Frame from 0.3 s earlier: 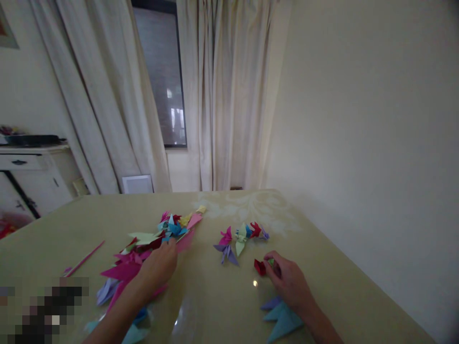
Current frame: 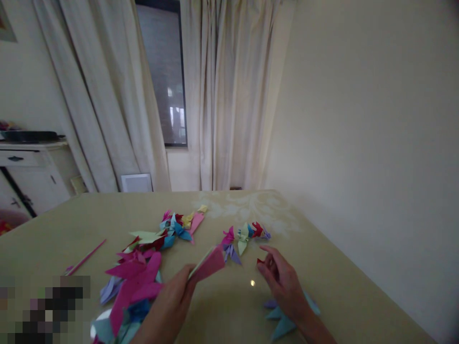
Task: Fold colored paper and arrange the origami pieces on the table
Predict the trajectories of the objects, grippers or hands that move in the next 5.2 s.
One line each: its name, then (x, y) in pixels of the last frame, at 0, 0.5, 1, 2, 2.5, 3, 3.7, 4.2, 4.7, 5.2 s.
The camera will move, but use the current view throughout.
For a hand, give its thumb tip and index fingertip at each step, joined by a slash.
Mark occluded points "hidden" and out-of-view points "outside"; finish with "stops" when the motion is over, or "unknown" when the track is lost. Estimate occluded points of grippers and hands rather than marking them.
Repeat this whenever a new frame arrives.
green and pink folded paper planes: (208, 264) (241, 318) (289, 340) (304, 312) stops
magenta paper pinwheel: (136, 282) (136, 282) (136, 282) (156, 275) (182, 269) (179, 288) (228, 214) (228, 216) stops
light green paper pinwheel: (147, 236) (147, 236) (147, 236) (147, 236) (147, 236) (147, 236) (170, 229) (190, 223) (218, 204) (224, 212)
left hand: (193, 277)/(198, 275) outside/(235, 323) outside/(268, 331) (139, 283)/(147, 271) (179, 278)/(186, 274) (181, 285)/(184, 285) (149, 238)/(154, 233) (187, 216)/(187, 226) (156, 236)/(157, 238) (156, 243)/(161, 239)
right hand: (258, 263)/(256, 249) (241, 328)/(237, 264) outside/(274, 325) (221, 311)/(216, 286) (179, 294)/(180, 259) (173, 314)/(188, 281) (227, 197)/(229, 193) (188, 227)/(192, 207) (216, 200)/(220, 203) (219, 196)/(222, 195)

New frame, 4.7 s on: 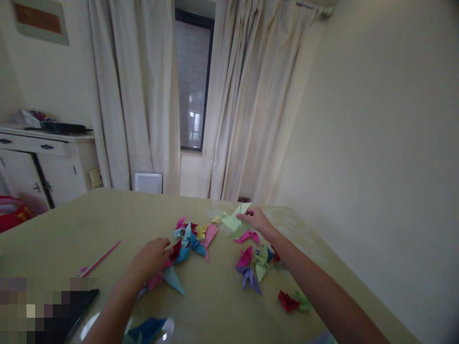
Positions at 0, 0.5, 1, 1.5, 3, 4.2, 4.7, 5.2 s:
light green paper pinwheel: (235, 218) (240, 228) stops
dark red origami boat: hidden hidden (204, 242) (275, 268) hidden hidden (281, 308) (281, 308)
red folded paper plane: (176, 250) (176, 250) (179, 255) (182, 260) (269, 235) outside stops
light blue folded paper plane: (173, 280) (173, 280) (173, 280) (173, 280) (173, 280) (264, 332) outside outside
magenta origami crane: hidden hidden hidden hidden (172, 259) (172, 259) (185, 290) outside
left hand: (171, 246)/(171, 247) (169, 253)/(173, 249) (197, 246)/(201, 249) (186, 260)/(191, 250) (213, 274)/(215, 265) (251, 318)/(244, 321) (179, 294)/(186, 285) outside/(264, 335)
right hand: (235, 215)/(238, 217) (238, 210)/(240, 209) (245, 245)/(245, 237) (276, 263)/(274, 262) (260, 241)/(254, 241) (278, 341)/(268, 317) outside outside

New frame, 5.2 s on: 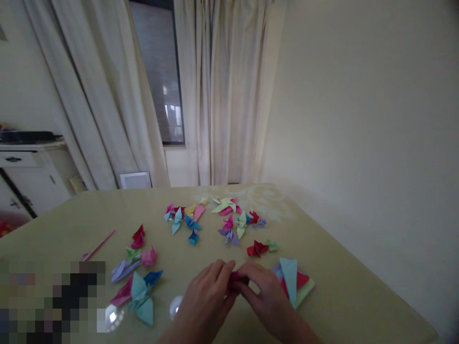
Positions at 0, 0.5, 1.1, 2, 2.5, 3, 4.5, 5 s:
magenta origami crane: (235, 281) (237, 219) (232, 226) stops
light blue origami crane: (141, 298) (142, 310) (209, 281) (232, 221) stops
blue origami boat: (153, 278) (153, 278) (153, 278) (221, 275) (249, 256) (249, 263) stops
pink origami boat: (122, 292) (122, 292) (122, 292) (122, 292) (136, 290) (148, 288) (263, 234) (261, 234)
blue origami crane: (192, 225) (192, 225) (192, 225) (192, 225) (192, 225) (192, 225) (194, 223) (219, 226)
left hand: (231, 290)/(237, 266) (142, 300)/(150, 287) (205, 268)/(207, 257) (220, 279)/(223, 281) unknown
right hand: (230, 284)/(230, 281) (248, 213)/(247, 213) (214, 276)/(214, 276) (222, 286)/(220, 280) (253, 257)/(254, 263) (251, 254)/(249, 254) (266, 232)/(263, 233) (234, 228)/(232, 220)

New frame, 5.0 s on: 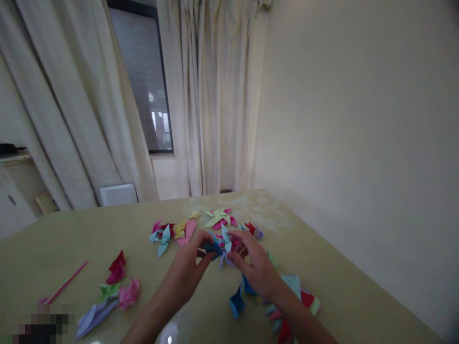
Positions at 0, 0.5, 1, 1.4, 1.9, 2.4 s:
blue origami crane: (212, 247) (205, 254) (202, 258) stops
pink origami crane: (129, 293) (129, 293) (183, 265) (229, 218) (246, 230) (246, 230)
crimson origami boat: (115, 275) hidden hidden hidden (133, 270) (191, 253)
left hand: (210, 247)/(211, 241) (134, 275)/(135, 266) (179, 256)/(179, 253) (150, 251)/(148, 242) (129, 279)/(131, 277) (181, 258)/(184, 259)
right hand: (230, 249)/(227, 239) (206, 249)/(207, 248) (189, 266)/(192, 254) (232, 227)/(230, 229) (245, 217)/(244, 215) (198, 250)/(197, 243)

